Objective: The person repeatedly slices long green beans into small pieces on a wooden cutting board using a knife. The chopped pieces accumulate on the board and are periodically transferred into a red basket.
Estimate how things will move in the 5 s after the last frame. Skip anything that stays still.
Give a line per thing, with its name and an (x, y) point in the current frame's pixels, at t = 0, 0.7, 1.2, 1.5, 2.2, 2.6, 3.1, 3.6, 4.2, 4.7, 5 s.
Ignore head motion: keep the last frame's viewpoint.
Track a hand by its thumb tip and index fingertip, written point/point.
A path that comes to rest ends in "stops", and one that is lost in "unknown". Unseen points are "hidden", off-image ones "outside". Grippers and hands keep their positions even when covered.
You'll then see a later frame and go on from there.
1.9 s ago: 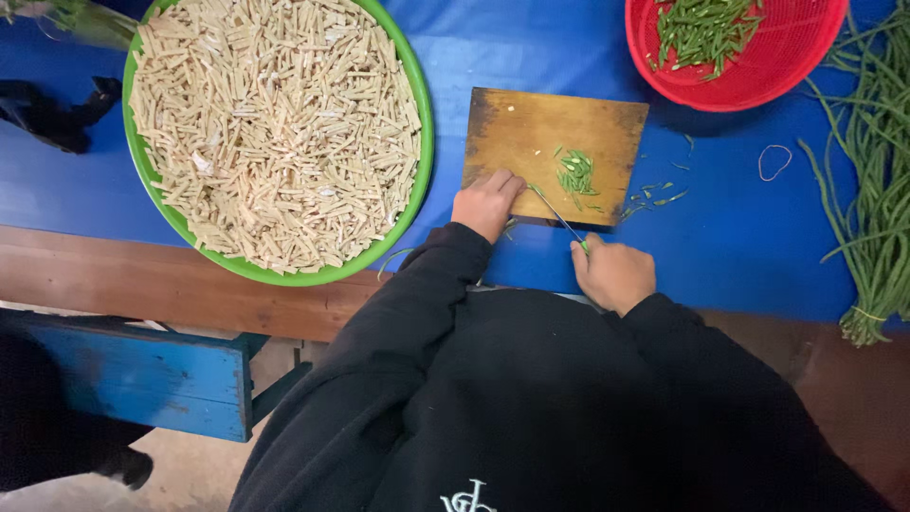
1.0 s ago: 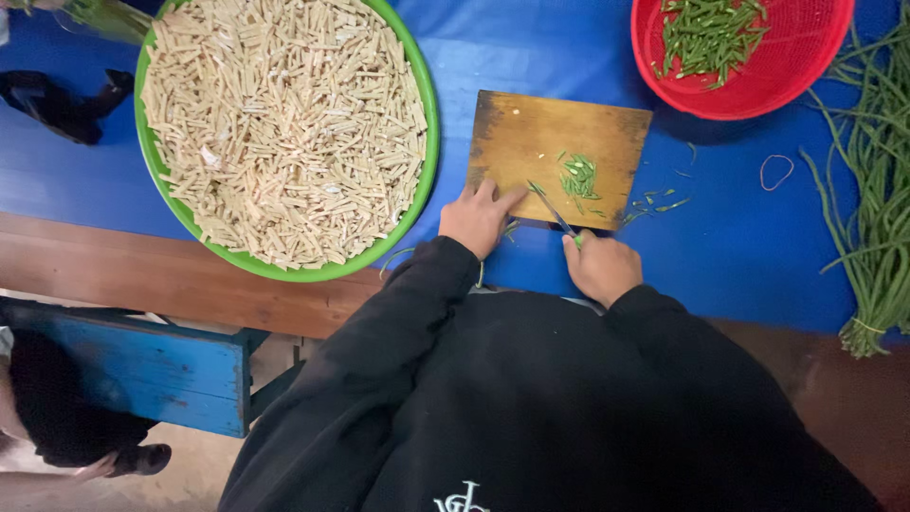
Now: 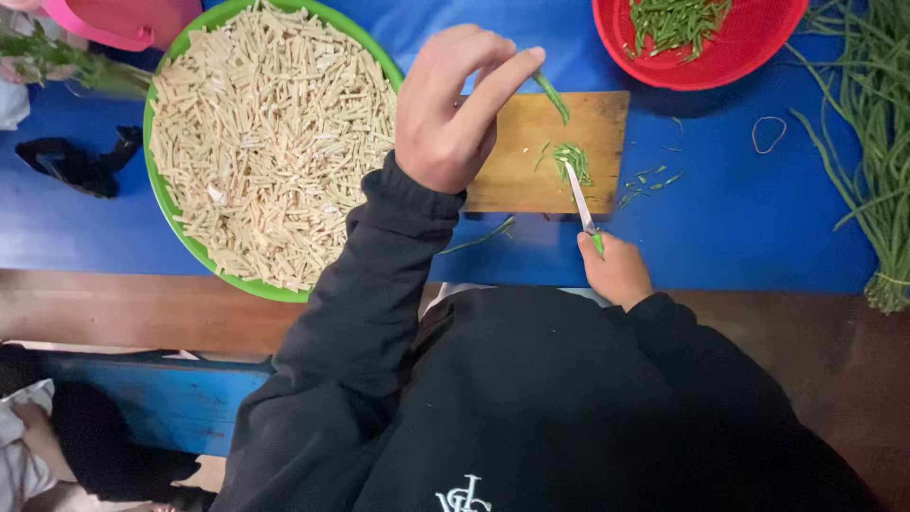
green-handled knife: (584, 212) (551, 223) (565, 223) (561, 229) (560, 235) (565, 234) (563, 231) (559, 232) (561, 233) (555, 232) (541, 215)
long green bean: (549, 92) (459, 120) (428, 142) (429, 145) (431, 147) (431, 144) (429, 136) (429, 146) stops
left hand: (494, 87)/(534, 43) (490, 200)/(502, 184) (503, 199)/(513, 185) (510, 195)/(515, 186) (530, 199)/(524, 197) (529, 198)/(523, 196) (514, 194)/(511, 190) (527, 198)/(522, 194) (519, 197)/(514, 194) stops
right hand: (583, 237)/(588, 239) (554, 238)/(568, 249) (567, 244)/(583, 257) (564, 249)/(579, 259) (560, 253)/(578, 262) (567, 254)/(582, 265) (567, 254)/(580, 272) (563, 255)/(577, 265) (566, 252)/(583, 262) (561, 255)/(579, 262) (548, 237)/(567, 246)

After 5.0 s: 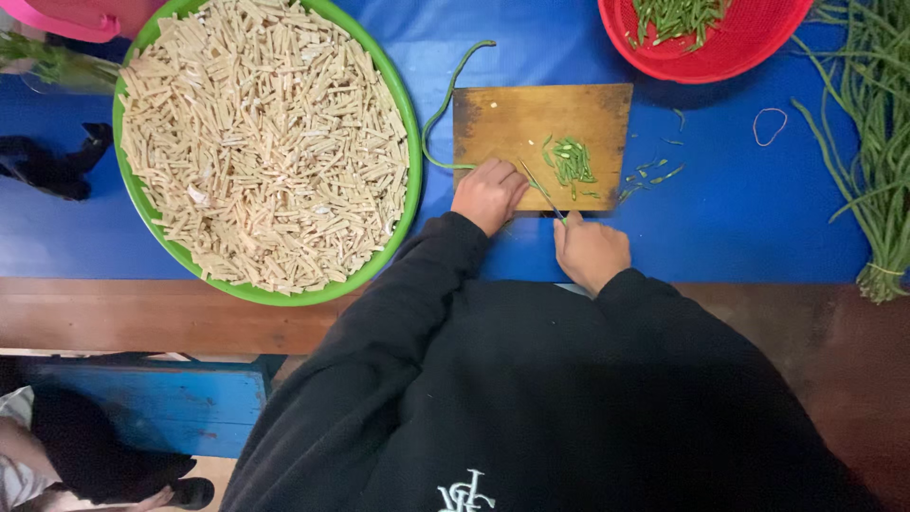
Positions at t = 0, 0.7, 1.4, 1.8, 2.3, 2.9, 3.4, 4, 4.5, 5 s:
green-handled knife: (549, 202) (568, 217) (559, 215) (566, 220) (568, 218) (564, 221) (554, 210) (566, 218) (565, 223) (559, 216)
long green bean: (425, 135) (426, 137) (431, 137) (428, 137) (440, 133) (439, 135) (440, 135) (450, 131) stops
right hand: (558, 225)/(576, 234) (575, 240)/(590, 249) (566, 237)/(585, 243) (573, 243)/(592, 252) (575, 241)/(591, 251) (571, 243)/(590, 251) (564, 234)/(581, 238) (572, 242)/(587, 253) stops

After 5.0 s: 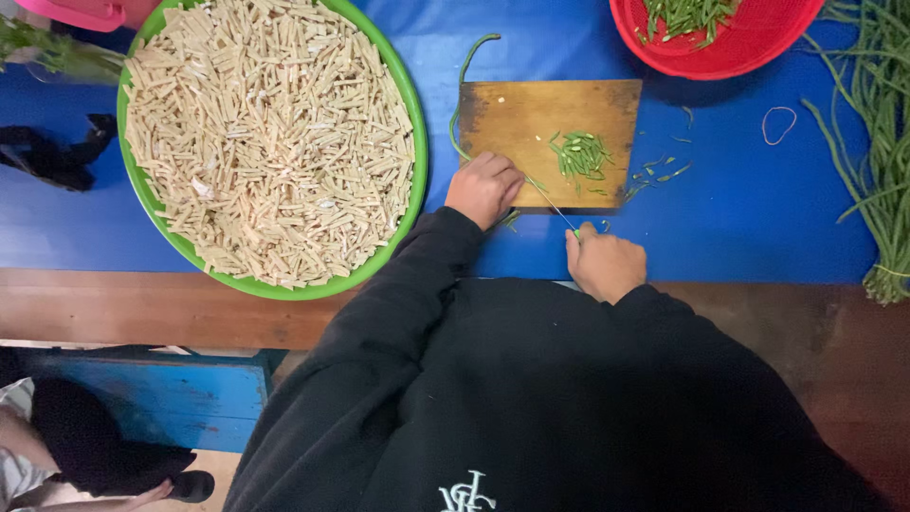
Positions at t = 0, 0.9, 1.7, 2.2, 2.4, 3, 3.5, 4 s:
green-handled knife: (560, 212) (547, 197) (565, 215) (566, 217) (568, 219) (559, 213) (572, 204) (565, 214)
right hand: (569, 236)/(586, 243) (557, 220)/(576, 228) (571, 238)/(588, 249) (573, 240)/(591, 252) (576, 241)/(593, 252) (567, 237)/(585, 245) (577, 229)/(594, 240) (573, 239)/(590, 248)

